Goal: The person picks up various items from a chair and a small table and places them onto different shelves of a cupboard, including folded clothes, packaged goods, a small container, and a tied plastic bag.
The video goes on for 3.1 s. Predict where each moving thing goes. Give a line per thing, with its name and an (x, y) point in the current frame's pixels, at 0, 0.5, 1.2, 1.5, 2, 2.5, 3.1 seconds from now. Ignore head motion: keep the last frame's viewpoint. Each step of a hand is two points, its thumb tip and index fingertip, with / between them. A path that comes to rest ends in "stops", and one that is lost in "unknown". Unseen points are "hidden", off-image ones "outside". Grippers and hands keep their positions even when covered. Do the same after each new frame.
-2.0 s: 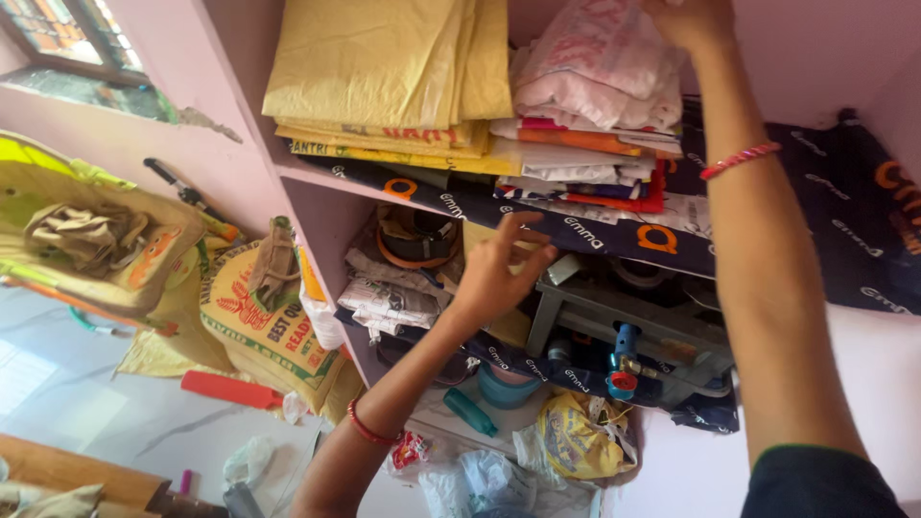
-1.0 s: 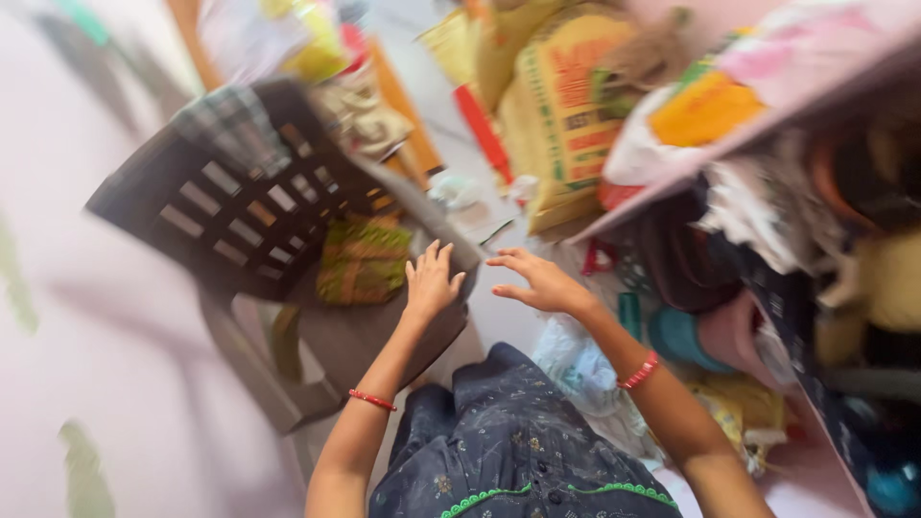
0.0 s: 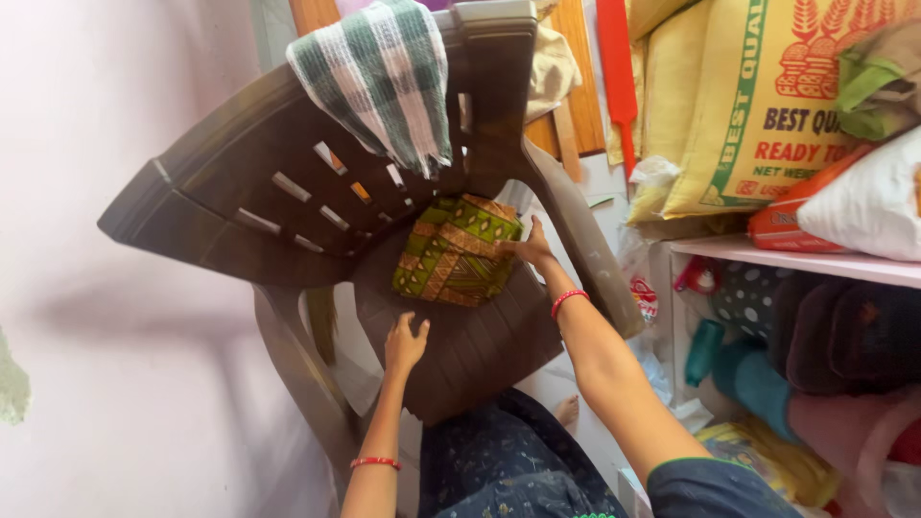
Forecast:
green patterned folded cloth: (458, 250) (459, 260) (694, 396) outside outside outside outside
left hand: (428, 318)/(412, 309) (413, 302)/(425, 310) (567, 309)/(616, 312) (667, 350)/(688, 361) (783, 389)/(750, 380) (859, 385)/(826, 402) outside
right hand: (497, 244)/(534, 214) (466, 285)/(476, 264) (675, 510)/(786, 457) outside outside outside outside

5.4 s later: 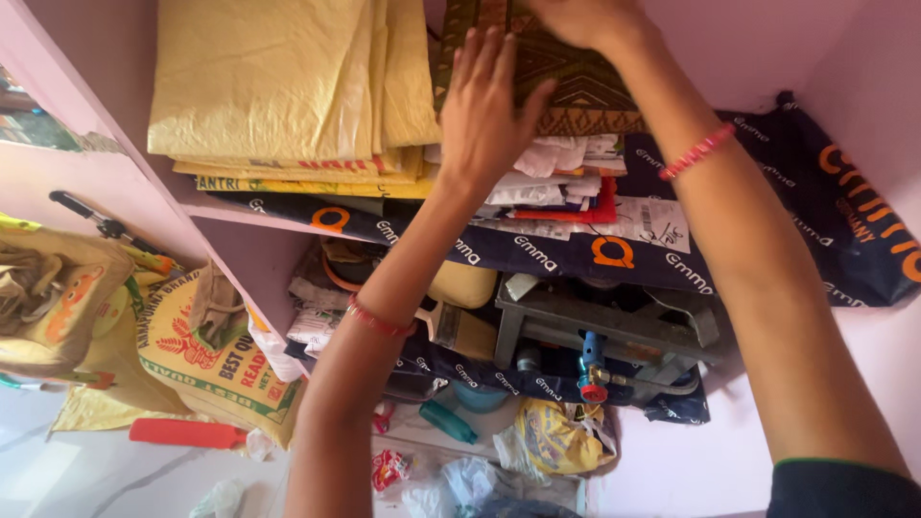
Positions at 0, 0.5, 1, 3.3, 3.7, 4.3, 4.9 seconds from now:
green patterned folded cloth: (547, 69) (543, 96) (555, 98) stops
stack of folded yellow sacks: (295, 89) (295, 89) (310, 103) (338, 71) (308, 99) stops
left hand: (548, 70)/(507, 24) (559, 129)/(525, 91) (304, 191)/(286, 84) (394, 76)/(377, 24) (413, 37)/outside (517, 312)/(516, 262) (374, 397)/(347, 363)

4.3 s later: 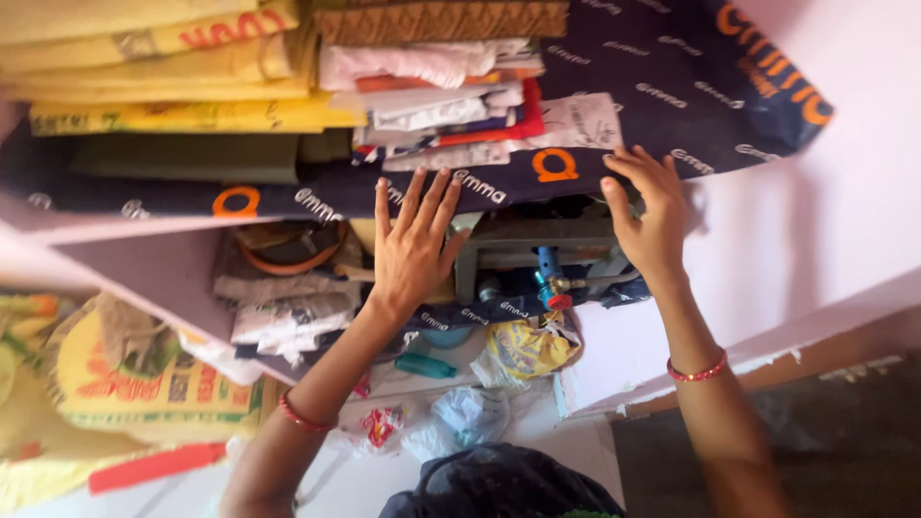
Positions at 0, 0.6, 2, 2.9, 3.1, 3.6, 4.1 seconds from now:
wooden paintbrush with blue tip: (360, 273) (360, 273) (314, 389) (390, 364) (399, 323) (399, 286) (379, 325)
left hand: (471, 228)/(457, 176) (347, 365)/(306, 341) (297, 381)/(350, 373) (393, 405)/(398, 401) (370, 430)/(370, 425) (301, 514)/(306, 506) outside
right hand: (606, 178)/(610, 160) (400, 286)/(394, 281) (329, 421)/(317, 415) (413, 375)/(399, 374) (395, 336)/(391, 334) (376, 296)/(378, 284) (321, 427)/(311, 417)

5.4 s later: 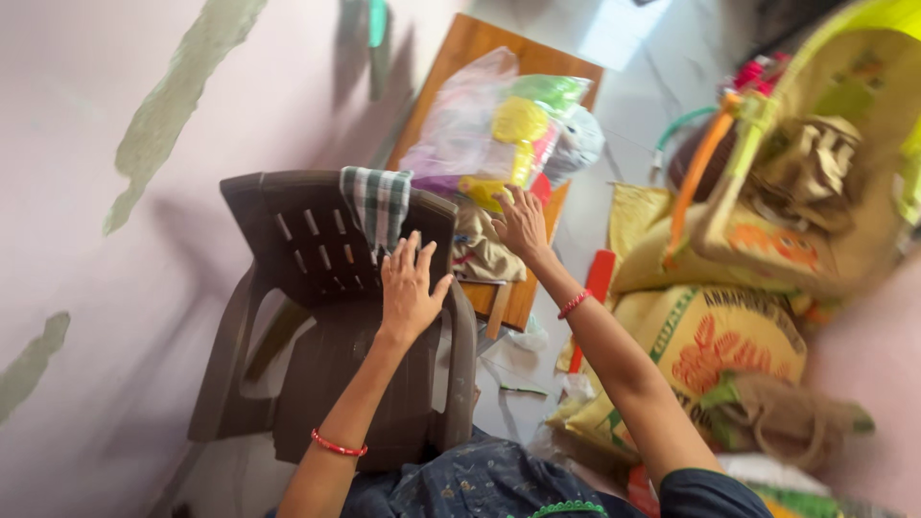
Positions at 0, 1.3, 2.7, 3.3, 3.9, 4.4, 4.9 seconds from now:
clear plastic pack of colourful soft items: (489, 132) (596, 278) outside outside outside hidden outside
left hand: (449, 278)/(429, 243) (490, 310)/(455, 240) outside outside outside outside outside
right hand: (494, 224)/(495, 195) (728, 233)/(735, 214) outside outside unknown

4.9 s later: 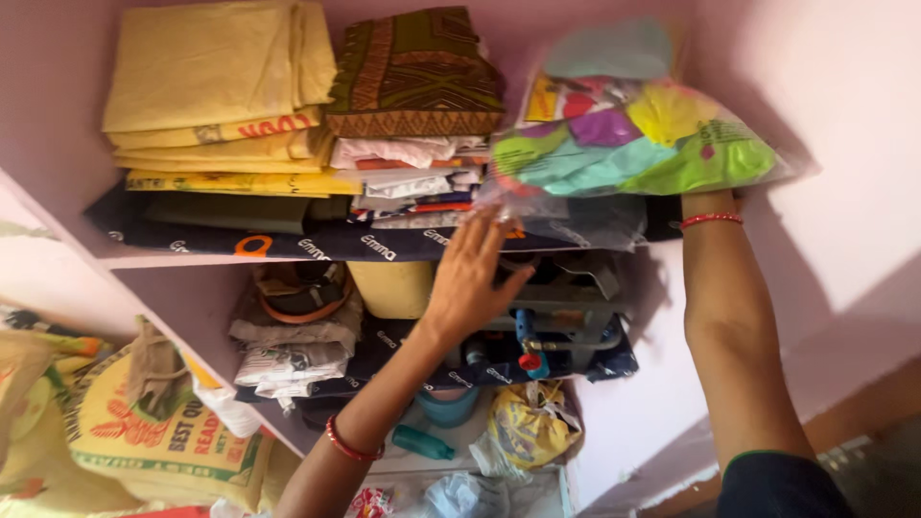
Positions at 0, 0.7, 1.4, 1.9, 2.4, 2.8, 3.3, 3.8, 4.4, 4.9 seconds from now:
clear plastic pack of colourful soft items: (626, 122) (623, 163) (646, 100) (426, 105) (210, 39) (214, 48) (220, 61) (228, 62) stops
left hand: (529, 271)/(510, 220) (548, 234)/(571, 174) (542, 163)/(521, 136) (276, 24)/(336, 14) (71, 59)/(106, 33) (61, 58)/(66, 59) unknown
right hand: (688, 56)/(687, 62) (661, 132)/(656, 85) (665, 97)/(677, 75) (444, 119)/(434, 114) (330, 37)/(299, 25) (339, 15)/(323, 3) (223, 3)/outside (244, 29)/outside (243, 39)/(283, 9) (244, 34)/(281, 9)

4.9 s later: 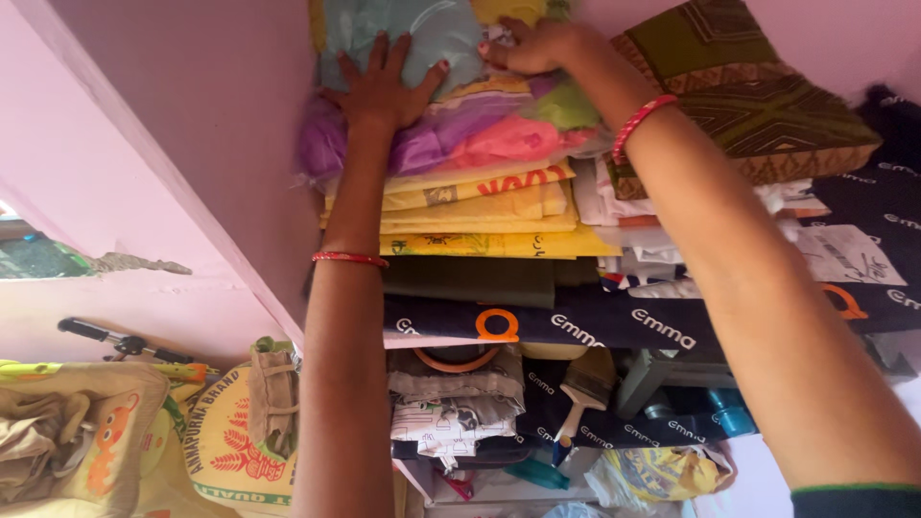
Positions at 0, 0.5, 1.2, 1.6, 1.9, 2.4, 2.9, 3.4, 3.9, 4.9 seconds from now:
clear plastic pack of colourful soft items: (449, 86) (422, 129) hidden hidden hidden hidden hidden hidden hidden hidden
left hand: (441, 73)/(400, 37) (423, 192)/(349, 110) outside outside outside outside outside outside outside outside
right hand: (482, 52)/(506, 18) (484, 138)/(502, 90) outside outside outside outside outside outside outside outside

